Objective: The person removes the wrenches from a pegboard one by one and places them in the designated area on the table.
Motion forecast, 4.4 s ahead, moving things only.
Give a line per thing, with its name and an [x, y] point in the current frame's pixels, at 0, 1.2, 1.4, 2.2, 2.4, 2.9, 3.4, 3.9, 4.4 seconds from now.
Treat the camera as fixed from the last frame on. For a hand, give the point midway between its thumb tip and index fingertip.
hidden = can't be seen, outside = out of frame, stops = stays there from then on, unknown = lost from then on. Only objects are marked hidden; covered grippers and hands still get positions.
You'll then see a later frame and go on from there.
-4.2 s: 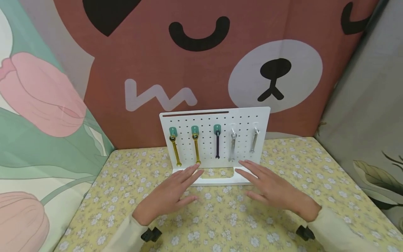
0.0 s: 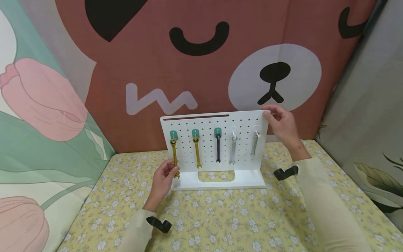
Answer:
gold combination wrench: [175, 158] [173, 163] [173, 163] [172, 163] [172, 163] [170, 161] [164, 165] [158, 173] [159, 182]
left hand: [179, 165] [175, 169] [176, 169] [175, 167] [175, 167] [173, 166] [166, 171] [161, 179] [162, 187]

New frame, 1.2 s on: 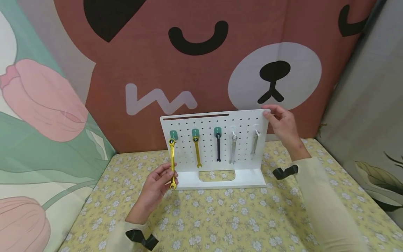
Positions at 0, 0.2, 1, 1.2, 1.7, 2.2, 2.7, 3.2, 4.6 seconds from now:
gold combination wrench: [173, 163] [173, 163] [172, 163] [172, 163] [170, 161] [164, 165] [158, 172] [159, 182] [165, 188]
left hand: [176, 169] [176, 169] [175, 167] [175, 167] [173, 165] [166, 170] [162, 179] [162, 186] [168, 188]

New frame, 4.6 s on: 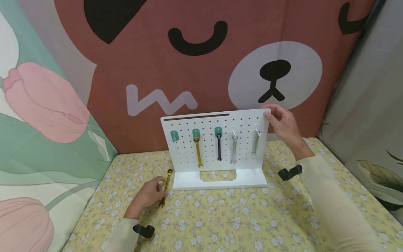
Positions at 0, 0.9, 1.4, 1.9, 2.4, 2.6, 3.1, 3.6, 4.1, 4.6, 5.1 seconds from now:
gold combination wrench: [198, 152] [198, 152] [198, 152] [198, 152] [199, 153] [200, 154] [200, 156] [199, 159] [199, 160] stops
left hand: [169, 188] [190, 173] [196, 165] [200, 157] [204, 161] [204, 162] [203, 164] stops

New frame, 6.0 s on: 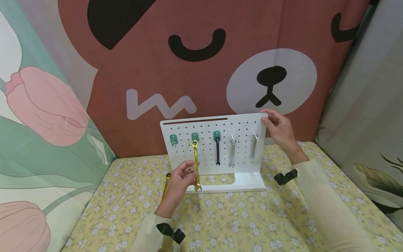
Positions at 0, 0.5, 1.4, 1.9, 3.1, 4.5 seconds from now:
gold combination wrench: [196, 165] [196, 165] [180, 176] [169, 180] [157, 186] [157, 191]
left hand: [200, 169] [200, 168] [183, 180] [172, 183] [159, 187] [158, 191]

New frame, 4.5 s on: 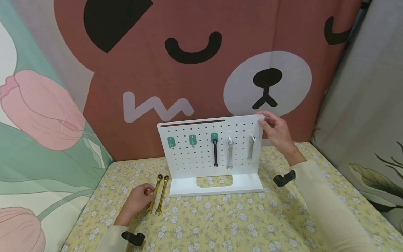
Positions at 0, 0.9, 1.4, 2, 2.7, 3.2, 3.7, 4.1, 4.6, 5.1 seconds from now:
purple combination wrench: [215, 153] [215, 153] [215, 153] [215, 153] [217, 152] [219, 154] [218, 156] [217, 157] [218, 159] [218, 162]
left hand: [156, 194] [173, 186] [195, 181] [212, 167] [219, 161] [222, 164] [222, 167] [222, 166] [221, 167] [222, 170]

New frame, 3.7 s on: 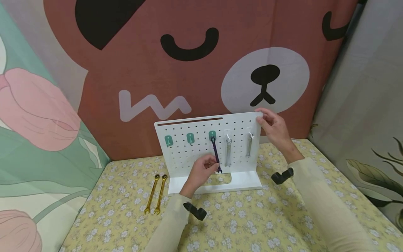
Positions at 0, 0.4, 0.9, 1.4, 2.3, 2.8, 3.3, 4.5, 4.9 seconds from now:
purple combination wrench: [217, 155] [216, 156] [216, 158] [216, 160] [216, 161] [216, 160] [216, 159] [198, 169] [186, 175]
left hand: [221, 165] [221, 165] [220, 166] [220, 168] [219, 163] [219, 162] [219, 162] [200, 172] [189, 179]

